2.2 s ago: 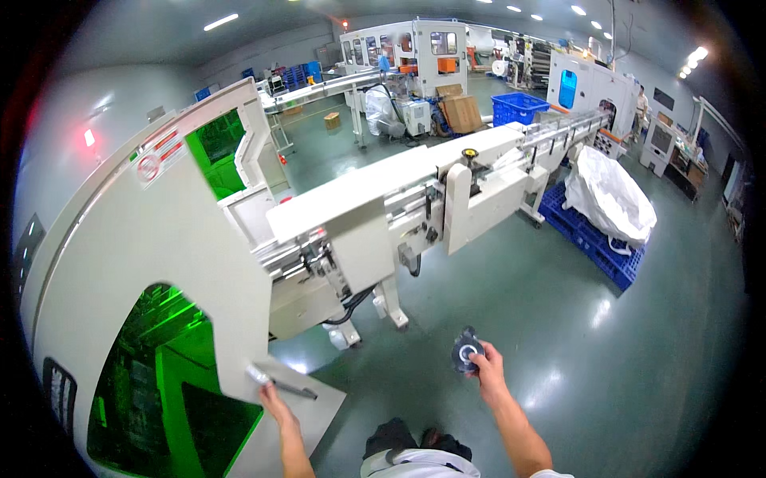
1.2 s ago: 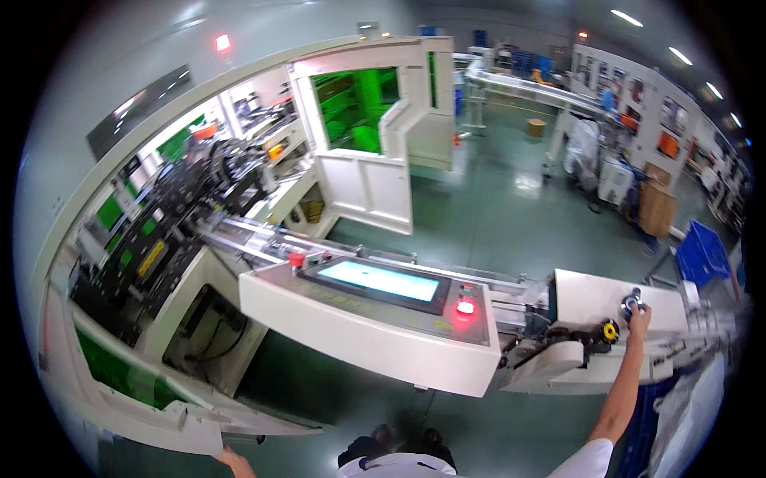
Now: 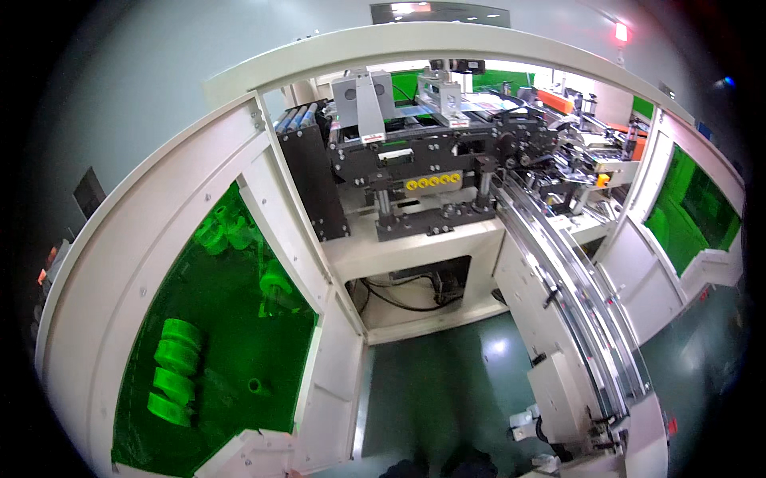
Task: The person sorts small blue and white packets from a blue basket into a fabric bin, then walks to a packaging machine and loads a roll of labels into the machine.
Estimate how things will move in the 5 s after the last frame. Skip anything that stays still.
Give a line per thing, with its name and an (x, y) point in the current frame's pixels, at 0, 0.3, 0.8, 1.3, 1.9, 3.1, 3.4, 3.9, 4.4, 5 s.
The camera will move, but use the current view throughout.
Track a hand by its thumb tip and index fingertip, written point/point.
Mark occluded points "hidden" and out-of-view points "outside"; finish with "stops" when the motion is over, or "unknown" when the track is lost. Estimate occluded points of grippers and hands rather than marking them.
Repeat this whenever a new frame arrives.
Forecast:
white machine door with green window: (209, 329) (232, 181) stops
left hand: (296, 470)/(290, 472) (337, 422)/(336, 422) (332, 189)/(331, 186) (344, 120)/(347, 111) (346, 117)/(348, 100) (344, 124)/(343, 109) (348, 120)/(346, 112) (339, 104)/(348, 105) (349, 101)/(361, 103) (368, 104)/(364, 97)
right hand: (512, 477)/(514, 476) (479, 389)/(480, 392) (415, 150)/(417, 149) (377, 115)/(376, 100) (367, 107)/(363, 98) (382, 97)/(380, 91) (379, 101)/(376, 96) (373, 96)/(369, 102) (380, 91)/(365, 94) (378, 94)/(367, 96)

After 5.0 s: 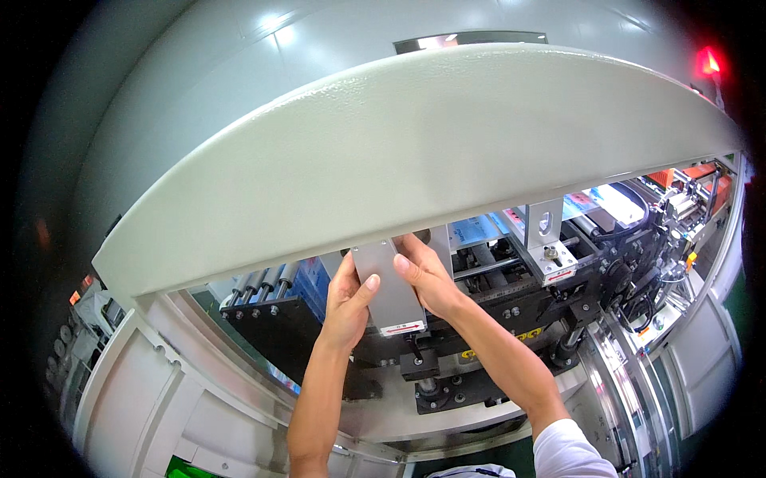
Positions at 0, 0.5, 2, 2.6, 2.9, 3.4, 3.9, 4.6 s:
gray metal ribbon cassette with spools: (389, 251) (403, 248) (402, 263) (406, 270) (401, 266) (391, 267) (402, 276) (406, 265)
left hand: (380, 275)/(375, 244) (374, 288)/(374, 253) (349, 291)/(344, 266) (368, 305)/(360, 278) (382, 312)/(366, 272) (399, 308)/(374, 270) (404, 320)/(348, 282) (422, 318)/(361, 276)
right hand: (399, 253)/(380, 239) (407, 253)/(380, 246) (403, 253)/(389, 249) (402, 254)/(385, 253) (405, 247)/(397, 256) (422, 238)/(413, 250) (441, 234)/(431, 238) (446, 232)/(439, 245)

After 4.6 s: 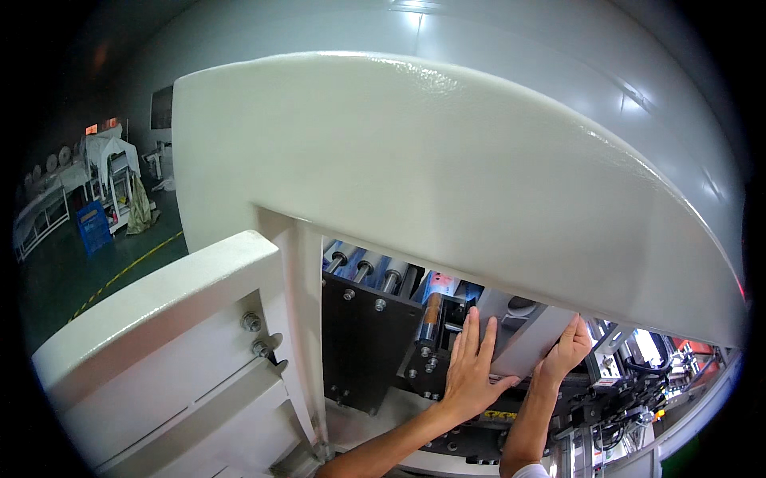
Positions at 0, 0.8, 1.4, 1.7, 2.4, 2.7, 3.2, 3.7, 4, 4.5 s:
gray metal ribbon cassette with spools: (522, 323) (525, 317) (520, 339) (517, 340) (558, 339) (573, 350) (606, 368) outside hidden hidden
left hand: (515, 376)/(491, 316) (525, 376)/(492, 314) (495, 319)/(487, 299) (491, 316)/(483, 301) (502, 322)/(504, 302) (482, 346)/(483, 331) (490, 414)/(479, 405) outside unknown
right hand: (572, 314)/(558, 321) (579, 312)/(564, 309) (572, 321)/(575, 311) (574, 318)/(571, 312) (598, 323)/(587, 331) (603, 339)/(597, 343) (638, 379)/(624, 378) unknown

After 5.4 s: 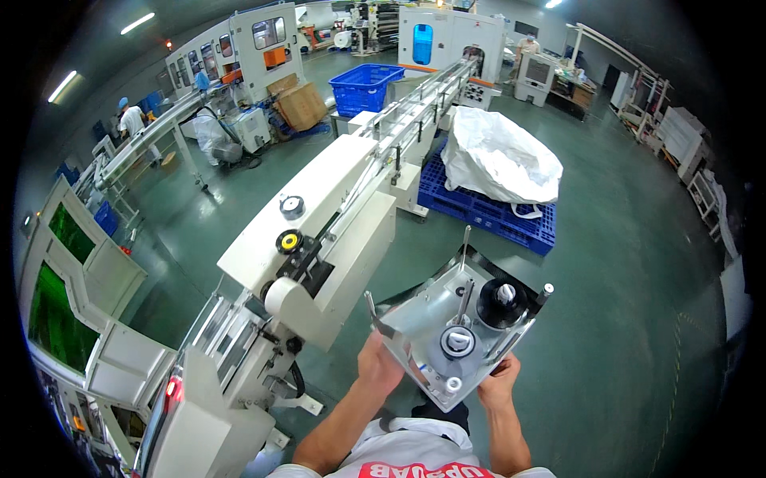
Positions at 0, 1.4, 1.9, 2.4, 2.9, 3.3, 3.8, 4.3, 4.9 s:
black ribbon roll in plastic wrap: (292, 207) (292, 207) (292, 207) (292, 207) (292, 207) (292, 207) (290, 205) (298, 194) (340, 203)
gray metal ribbon cassette with spools: (461, 323) (332, 154) (331, 149) stops
left hand: (380, 330)/(398, 311) (304, 183)/(303, 180) (297, 186)/(300, 186) (322, 184)/(318, 187) (320, 185)/(318, 187) (325, 193)/(322, 194) (308, 201)/(281, 196) (314, 184)/(279, 187) (347, 199)/(322, 202)
right hand: (468, 364)/(480, 351) (367, 177)/(359, 178) (371, 166)/(360, 164) (373, 175)/(361, 167) (375, 176)/(362, 163) (379, 176)/(371, 173) (382, 187)/(375, 185) (364, 193)/(353, 191) (349, 193)/(342, 199)

